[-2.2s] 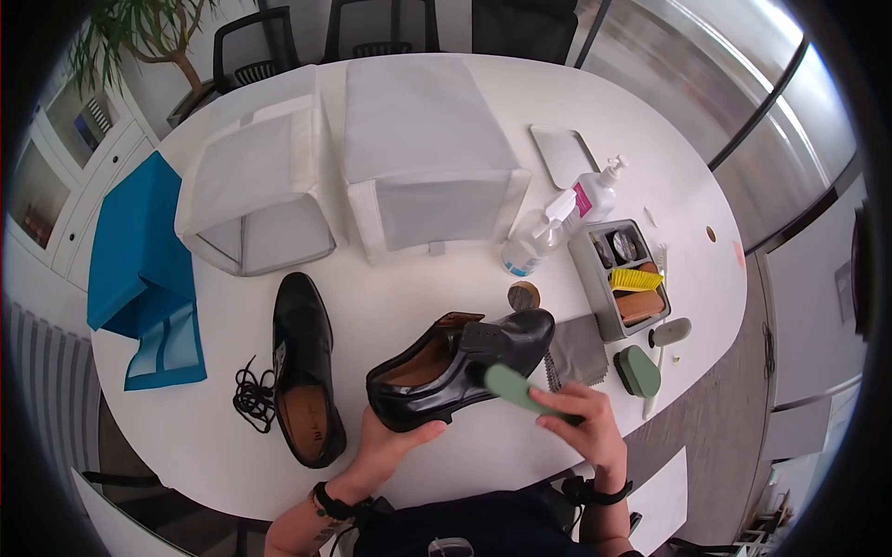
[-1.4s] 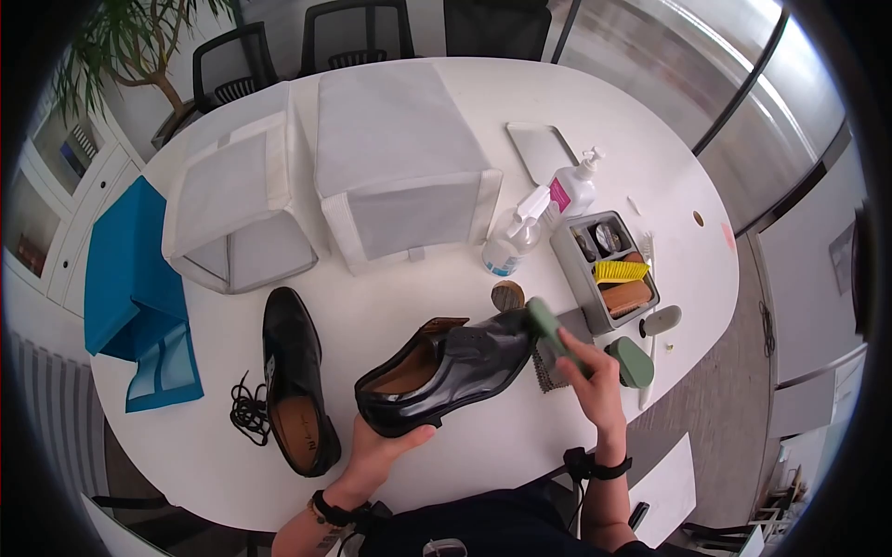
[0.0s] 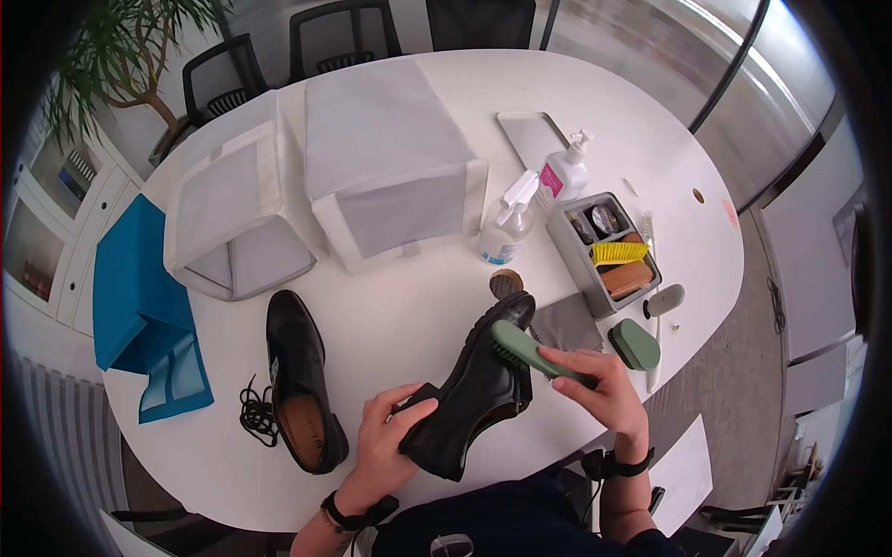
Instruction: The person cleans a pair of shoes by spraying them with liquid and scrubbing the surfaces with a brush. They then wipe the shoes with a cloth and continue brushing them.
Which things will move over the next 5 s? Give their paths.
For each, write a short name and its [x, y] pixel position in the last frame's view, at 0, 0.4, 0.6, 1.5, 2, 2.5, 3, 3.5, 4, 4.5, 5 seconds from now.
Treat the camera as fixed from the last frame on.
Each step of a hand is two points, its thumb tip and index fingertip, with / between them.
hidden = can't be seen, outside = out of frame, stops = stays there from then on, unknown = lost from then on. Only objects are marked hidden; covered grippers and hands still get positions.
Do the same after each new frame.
black leather shoe: [474, 387] [478, 389] [481, 389] [434, 383] [404, 387] [420, 373] [430, 365] [436, 366] [436, 368] [437, 367] [411, 362]
green long-handled shoe brush: [535, 355] [491, 456] [494, 445] [478, 473] [461, 480] [476, 459] [481, 409] [488, 415] [484, 445] [481, 441] [448, 459]
left hand: [440, 435]/[434, 401] [437, 433]/[433, 402] [440, 435]/[434, 403] [435, 451]/[388, 397] [427, 451]/[370, 405] [434, 440]/[412, 414] [438, 440]/[418, 416] [441, 441]/[423, 422] [445, 442]/[419, 419] [444, 440]/[418, 418] [424, 430]/[374, 406]
right hand: [557, 379]/[549, 342] [539, 464]/[509, 438] [538, 468]/[510, 441] [515, 487]/[493, 481] [495, 494]/[475, 485] [516, 481]/[494, 454] [519, 447]/[497, 416] [527, 436]/[504, 406] [527, 463]/[500, 436] [524, 461]/[496, 434] [490, 481]/[462, 461]

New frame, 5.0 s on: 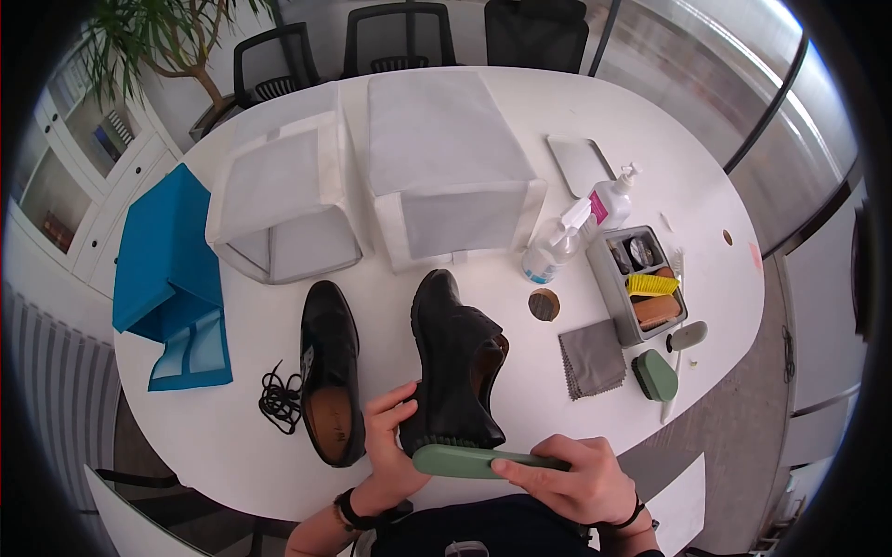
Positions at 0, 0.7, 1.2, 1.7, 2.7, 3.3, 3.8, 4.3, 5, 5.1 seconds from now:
black leather shoe: [453, 366] [469, 355] [473, 360] [465, 354] [459, 358] [474, 364] [477, 368] [480, 371] stops
green long-handled shoe brush: [481, 464] [457, 426] [530, 363] [499, 391] [538, 353] [531, 374] [521, 384] [524, 381] [567, 352] [566, 361]
left hand: [454, 435]/[413, 405] [456, 435]/[432, 394] [465, 429]/[448, 381] [460, 424]/[446, 379] [455, 418]/[440, 378] [464, 425]/[448, 381] [467, 430]/[453, 387] [469, 432]/[455, 393] stops
right hand: [517, 488]/[497, 466] [488, 447]/[467, 423] [540, 400]/[536, 363] [521, 420]/[510, 387] [545, 385]/[547, 348] [554, 396]/[552, 362] [540, 411]/[537, 376] [536, 414]/[534, 378] [577, 380]/[578, 347] [572, 392]/[570, 358]

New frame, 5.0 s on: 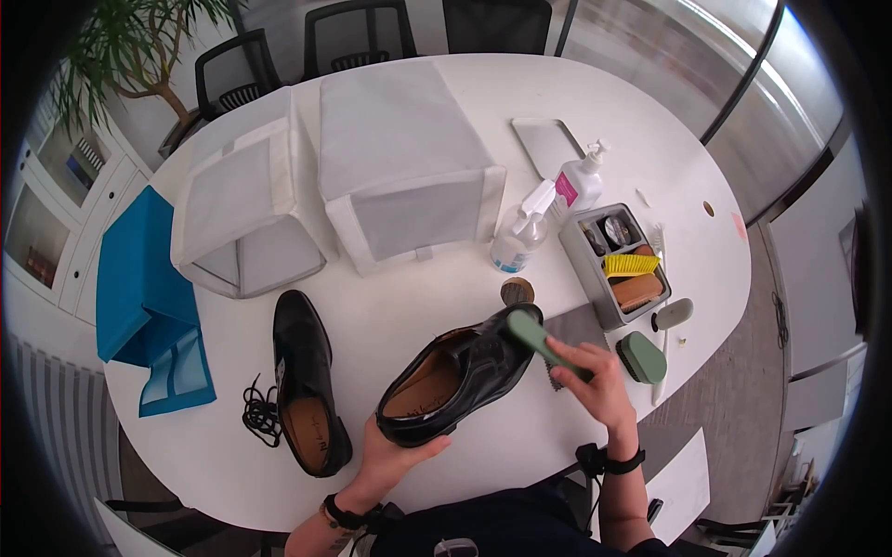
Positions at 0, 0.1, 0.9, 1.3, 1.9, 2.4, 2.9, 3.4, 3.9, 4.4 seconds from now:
black leather shoe: [457, 375] [457, 374] [455, 373] [451, 383] [453, 387] [450, 382] [450, 381] [449, 380] [449, 380] [456, 407]
green long-handled shoe brush: [544, 343] [543, 353] [551, 332] [540, 342] [542, 334] [527, 339] [528, 339] [528, 339] [527, 340] [531, 361]
left hand: [450, 439]/[431, 398] [449, 438]/[429, 397] [359, 390]/[394, 375] [360, 394]/[397, 379] [370, 395]/[411, 378] [367, 391]/[404, 385] [368, 389]/[412, 382] [368, 389]/[411, 382] [368, 389]/[411, 382] [383, 405]/[414, 387]
right hand: [557, 371]/[554, 337] [552, 384]/[546, 350] [553, 363]/[554, 331] [552, 367]/[551, 334] [551, 362]/[551, 329] [533, 368]/[534, 337] [534, 368]/[535, 336] [532, 366]/[535, 335] [533, 367]/[535, 336] [545, 394]/[539, 356]

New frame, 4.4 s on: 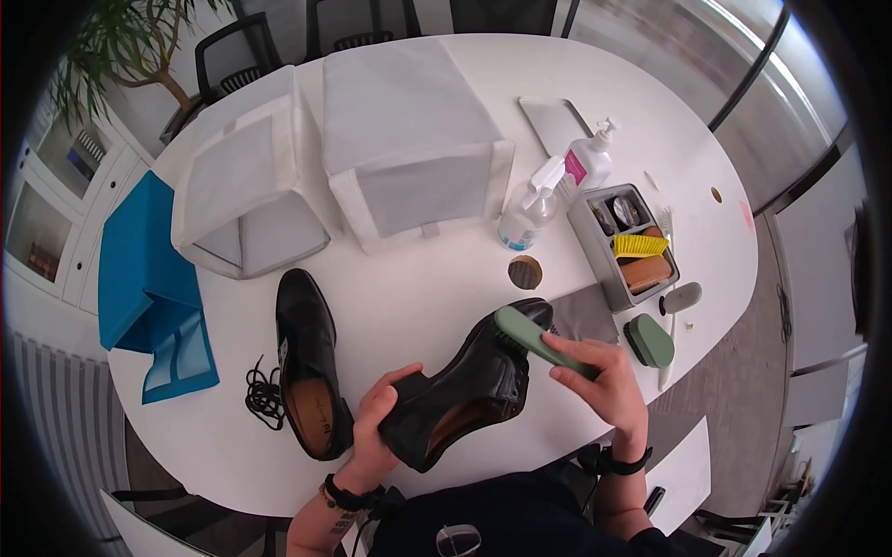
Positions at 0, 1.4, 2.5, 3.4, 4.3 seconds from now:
black leather shoe: [463, 387] [475, 396] [476, 396] [472, 390] [460, 366]
green long-handled shoe brush: [539, 341] [537, 366] [562, 324] [557, 324] [548, 335]
left hand: [387, 386]/[419, 367] [411, 407]/[431, 381] [408, 402]/[428, 376] [401, 394]/[424, 371] [373, 372]/[411, 362]
right hand: [554, 376]/[548, 336] [558, 399]/[549, 361] [568, 353]/[568, 321] [557, 364]/[556, 328] [552, 371]/[550, 336]

